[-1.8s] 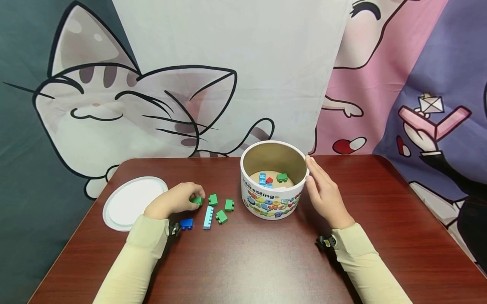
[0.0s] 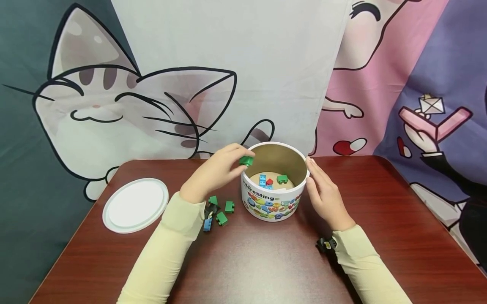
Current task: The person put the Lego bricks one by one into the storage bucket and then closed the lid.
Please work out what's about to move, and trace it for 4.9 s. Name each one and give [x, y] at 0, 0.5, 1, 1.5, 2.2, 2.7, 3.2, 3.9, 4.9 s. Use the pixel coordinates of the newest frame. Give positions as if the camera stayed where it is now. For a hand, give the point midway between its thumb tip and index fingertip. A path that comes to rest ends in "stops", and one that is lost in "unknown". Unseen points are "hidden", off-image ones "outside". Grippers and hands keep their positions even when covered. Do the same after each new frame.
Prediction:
green toy brick: [246, 161] [259, 163] [254, 178] stops
green toy brick: [213, 200] [213, 200] [213, 200] [213, 200] [213, 200] [214, 200] [214, 200] [220, 190] [229, 171]
left hand: [250, 162] [263, 164] [257, 156] [229, 160] [214, 194] [215, 202] [215, 201] [221, 191] [229, 171]

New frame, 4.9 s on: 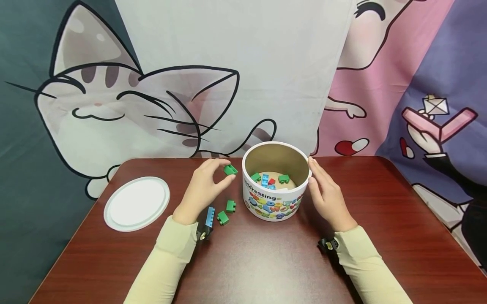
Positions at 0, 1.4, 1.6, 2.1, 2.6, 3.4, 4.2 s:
green toy brick: [231, 171] [272, 162] [274, 161] [269, 174] stops
left hand: [231, 170] [275, 163] [277, 161] [269, 150] [244, 159] [235, 196] [232, 209]

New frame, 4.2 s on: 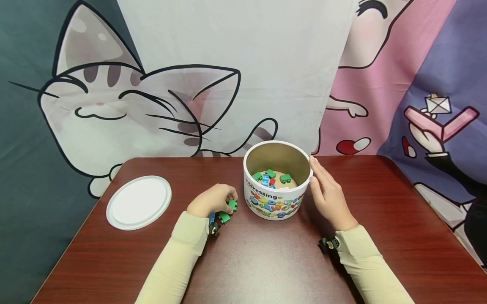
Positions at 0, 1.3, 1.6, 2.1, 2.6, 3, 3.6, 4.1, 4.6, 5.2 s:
green toy brick: [233, 204] [233, 181] [235, 173] [237, 163] [257, 157] [270, 160] [283, 187] hidden hidden hidden
left hand: [233, 208] [234, 184] [235, 175] [237, 164] [257, 157] [270, 161] [277, 162] [253, 158] [228, 189] [202, 220]

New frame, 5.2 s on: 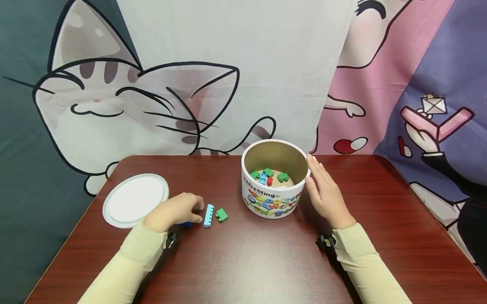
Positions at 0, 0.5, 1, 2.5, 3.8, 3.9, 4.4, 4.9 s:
dark blue toy brick: [187, 225] [190, 220] [191, 219] [214, 185] [250, 163] [252, 163] [259, 173] hidden
left hand: [200, 218] [191, 225] [192, 224] [219, 187] [255, 165] [258, 166] [261, 166] [255, 164]

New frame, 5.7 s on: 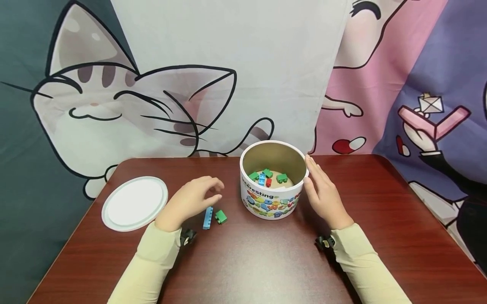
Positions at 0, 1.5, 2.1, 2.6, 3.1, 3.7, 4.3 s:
long light blue toy brick: [208, 218] [210, 214] [218, 203] [223, 193] [228, 181] [242, 162] [268, 160]
left hand: [220, 195] [211, 217] [218, 203] [223, 193] [227, 181] [240, 161] [268, 159]

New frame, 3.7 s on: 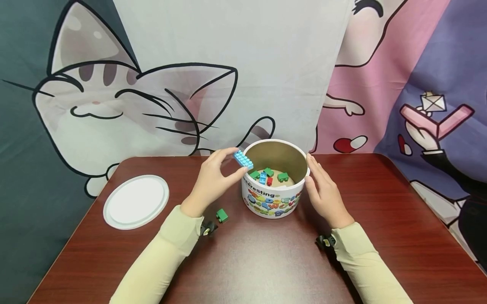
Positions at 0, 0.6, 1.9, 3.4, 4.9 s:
long light blue toy brick: [243, 160] [269, 158] [288, 180] stops
green toy brick: [221, 215] [221, 215] [221, 215] [222, 215] [236, 197]
left hand: [241, 160] [269, 158] [239, 158] [220, 219] [236, 201]

